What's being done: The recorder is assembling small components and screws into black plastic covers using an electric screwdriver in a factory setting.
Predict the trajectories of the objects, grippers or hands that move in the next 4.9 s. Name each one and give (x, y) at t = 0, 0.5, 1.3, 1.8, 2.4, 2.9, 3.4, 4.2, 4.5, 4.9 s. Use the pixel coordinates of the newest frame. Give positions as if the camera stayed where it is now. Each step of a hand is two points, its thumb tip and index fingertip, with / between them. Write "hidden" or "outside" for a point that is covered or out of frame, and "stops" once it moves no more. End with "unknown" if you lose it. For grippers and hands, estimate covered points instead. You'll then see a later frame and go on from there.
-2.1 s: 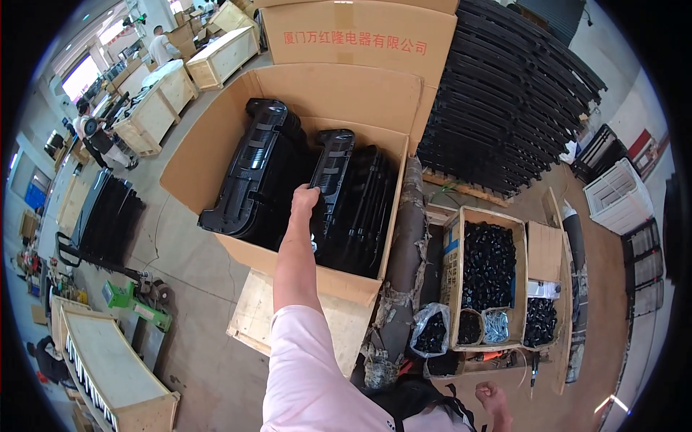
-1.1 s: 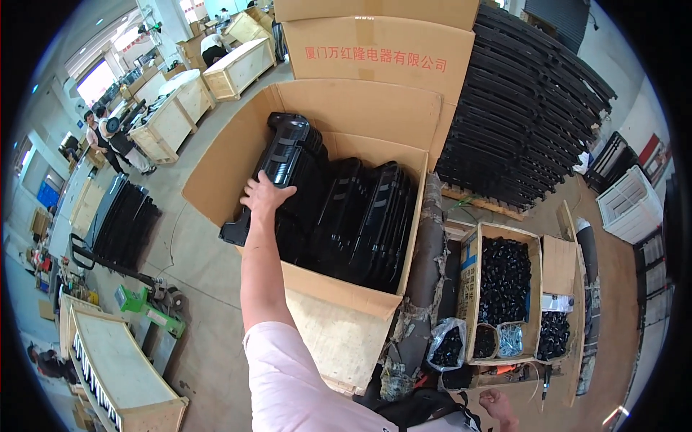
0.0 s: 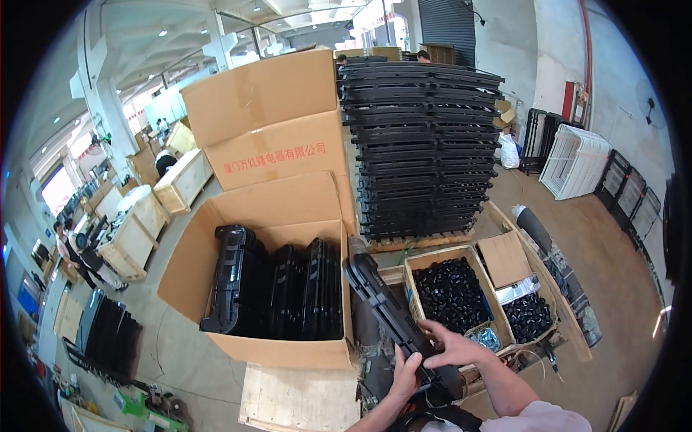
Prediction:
black vented plastic cover: (391, 322) (409, 333) (449, 315) (451, 311) (457, 309) stops
black vented plastic cover: (400, 314) (421, 326) (453, 308) (444, 274) stops
left hand: (416, 355)/(407, 334) (443, 360)/(427, 348) (461, 386)/(457, 365) (461, 388)/(458, 366) (462, 366)/(456, 359) (454, 330)/(447, 321) (435, 329)/(431, 324) (437, 327)/(431, 322) (441, 327)/(436, 322) (445, 321)/(446, 311)
right hand: (427, 366)/(424, 320) (459, 374)/(446, 335) (480, 318)/(459, 298) (467, 287)/(448, 267) (474, 322)/(463, 299) (493, 354)/(491, 350) stops

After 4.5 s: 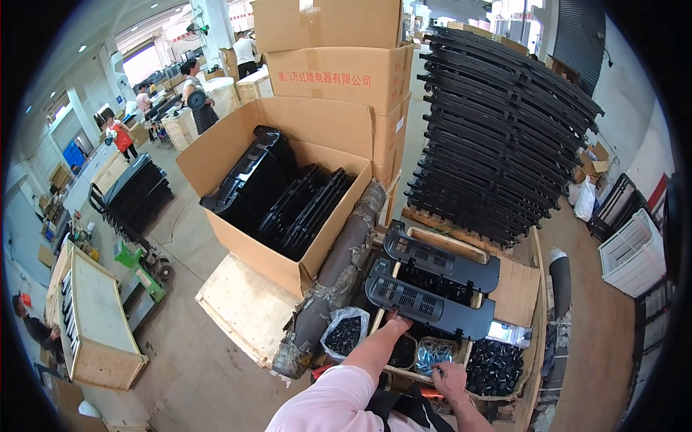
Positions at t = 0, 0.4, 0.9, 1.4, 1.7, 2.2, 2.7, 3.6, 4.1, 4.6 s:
handful of silver screws: hidden hidden hidden hidden hidden hidden (432, 350) (435, 357) (425, 348) (414, 343)
left hand: (414, 318)/(415, 310) (419, 313)/(427, 305) (418, 312)/(424, 304) (410, 327)/(411, 331) (402, 331)/(411, 335) (399, 334)/(406, 332) (404, 334)/(408, 334) (409, 338)/(412, 339) (412, 351)/(414, 347) (405, 347)/(407, 338)
right hand: (436, 371)/(434, 370) (437, 371)/(435, 370) (437, 371)/(436, 371) (436, 369)/(436, 368) (434, 365)/(435, 358) (420, 361)/(426, 348) (429, 355)/(430, 349) (439, 347)/(430, 345) (426, 348)/(422, 358) (414, 346)/(415, 344)

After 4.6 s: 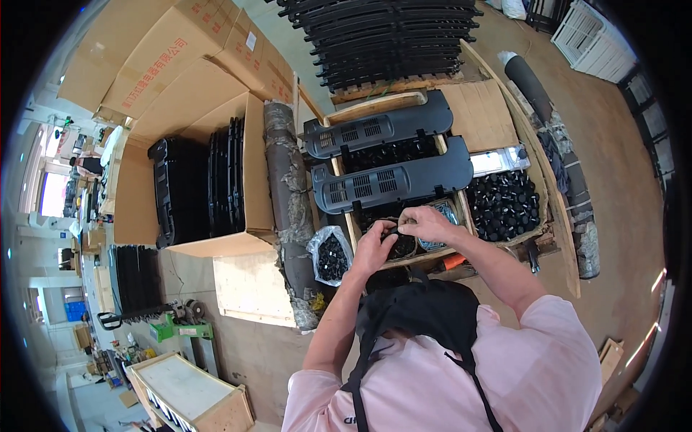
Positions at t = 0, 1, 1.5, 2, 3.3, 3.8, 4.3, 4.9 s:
handful of small black plastic components: (387, 233) (352, 205) (387, 240) (408, 225) (429, 216) hidden hidden (422, 221)
handful of silver screws: (401, 226) (408, 218) (412, 214) (421, 213) (446, 205) hidden hidden (440, 203)
left hand: (395, 236)/(391, 225) (353, 210)/(348, 203) (386, 225)/(390, 218) (414, 223)/(413, 214) (439, 221)/(434, 208) (441, 202)/(439, 189) (436, 199)/(434, 181) (424, 209)/(431, 207)
right hand: (401, 230)/(404, 225) (368, 204)/(368, 198) (406, 201)/(400, 205) (427, 210)/(423, 211) (449, 211)/(449, 202) (449, 197)/(450, 193) (449, 192)/(448, 186) (444, 196)/(439, 191)

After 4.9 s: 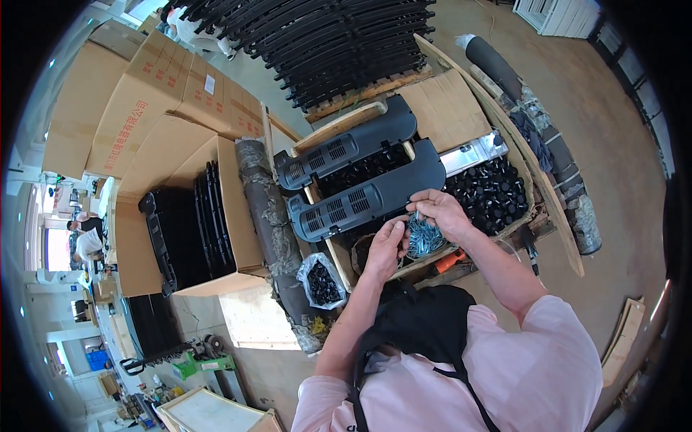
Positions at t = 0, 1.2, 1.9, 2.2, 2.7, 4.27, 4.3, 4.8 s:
handful of small black plastic components: (401, 234) (376, 212) hidden hidden hidden hidden hidden hidden
left hand: (401, 222)/(409, 219) (380, 218)/(374, 206) (321, 183)/(316, 172) (320, 186)/(315, 174) (312, 189)/(303, 178) (392, 179)/(393, 176) stops
right hand: (420, 205)/(414, 201) (388, 209)/(390, 204) (329, 174)/(330, 171) (328, 176)/(329, 173) (335, 166)/(331, 165) (393, 165)/(397, 168) stops

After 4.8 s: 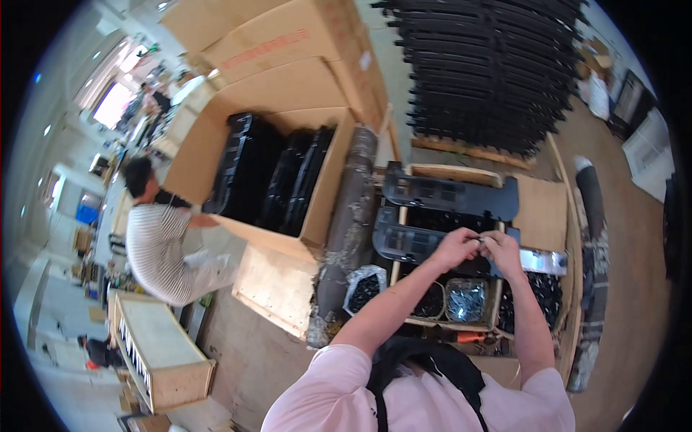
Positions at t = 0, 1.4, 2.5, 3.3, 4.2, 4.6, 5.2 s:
left hand: (480, 244)/(480, 240) (477, 219)/(482, 204) (422, 295)/(422, 290) (428, 271)/(427, 271) (423, 270)/(431, 274) (421, 276)/(428, 281) (417, 287)/(420, 288)
right hand: (486, 239)/(483, 240) (493, 224)/(495, 215) (430, 303)/(423, 294) (440, 289)/(439, 285) (426, 292)/(426, 284) (431, 299)/(430, 289) (461, 357)/(459, 357)

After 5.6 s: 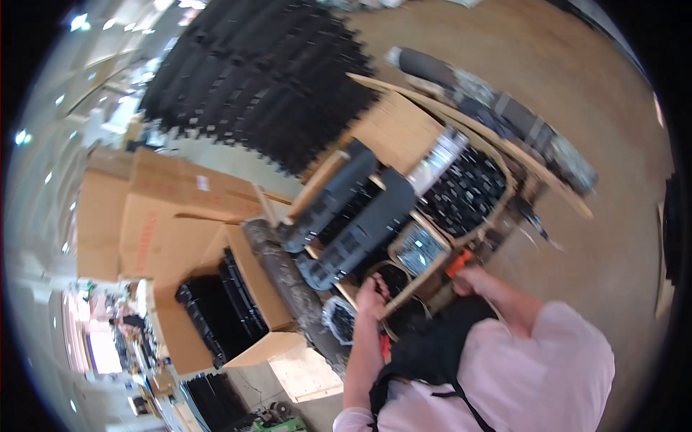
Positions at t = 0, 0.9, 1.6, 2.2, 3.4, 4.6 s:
orange electric screwdriver: (460, 262) (465, 263) (403, 249) (402, 248) (408, 253) (421, 202)
left hand: (373, 276)/(378, 275) (376, 272)/(382, 271) (369, 258)/(379, 257) (373, 257)/(382, 255) (378, 258)/(385, 253) (394, 237)/(406, 239)
right hand: (456, 273)/(456, 276) (458, 256)/(459, 260) (399, 266)/(384, 240) (396, 264)/(386, 238) (405, 264)/(395, 241) (413, 215)/(407, 192)

